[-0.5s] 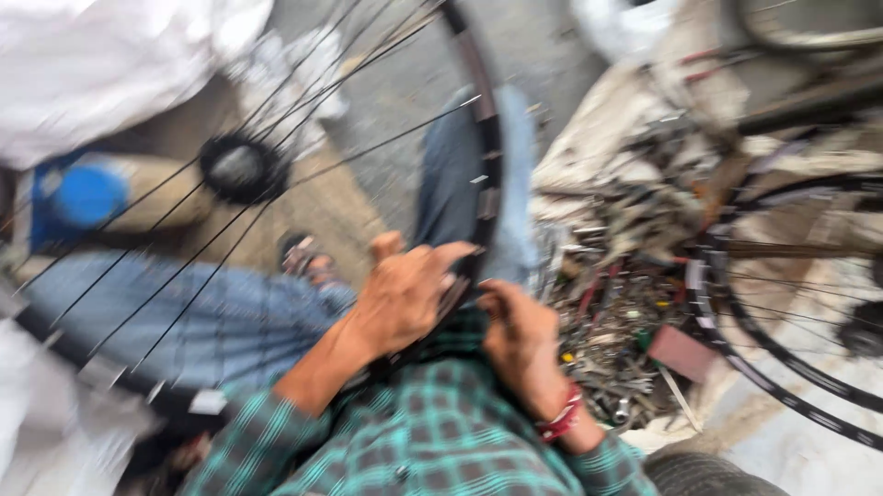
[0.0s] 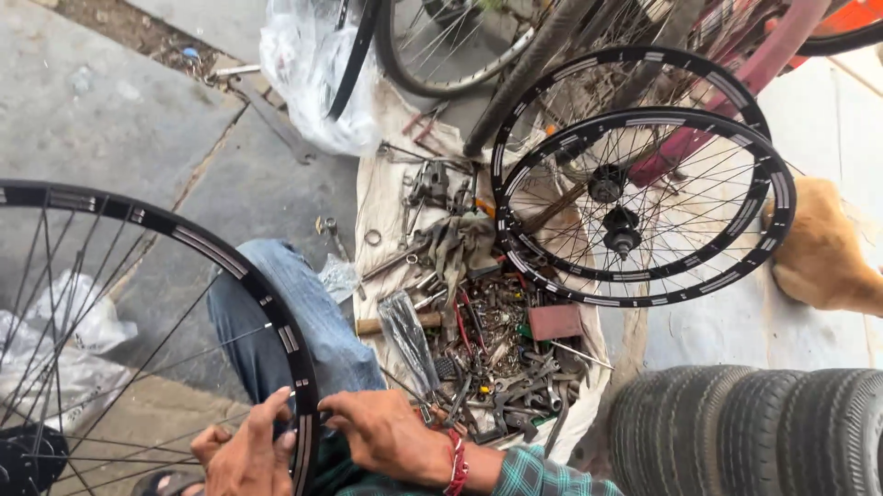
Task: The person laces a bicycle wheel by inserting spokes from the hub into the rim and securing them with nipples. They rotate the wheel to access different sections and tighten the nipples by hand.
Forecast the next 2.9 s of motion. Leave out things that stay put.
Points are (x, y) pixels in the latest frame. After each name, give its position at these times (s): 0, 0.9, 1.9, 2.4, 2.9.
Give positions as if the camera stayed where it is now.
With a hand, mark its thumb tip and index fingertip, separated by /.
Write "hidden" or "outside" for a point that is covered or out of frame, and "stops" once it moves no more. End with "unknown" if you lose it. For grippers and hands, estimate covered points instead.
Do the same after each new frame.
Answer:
black bicycle wheel, partly laced: (30, 455) outside (40, 455) (27, 455) (0, 491)
left hand: (283, 436)/(282, 394) (295, 425)/(292, 404) (305, 424)/(301, 381) (304, 421)/(298, 381) (294, 433)/(288, 399)
right hand: (333, 429)/(326, 410) (352, 428)/(346, 423) (380, 405)/(378, 400) (418, 354)/(422, 348) (354, 268)/(346, 266)

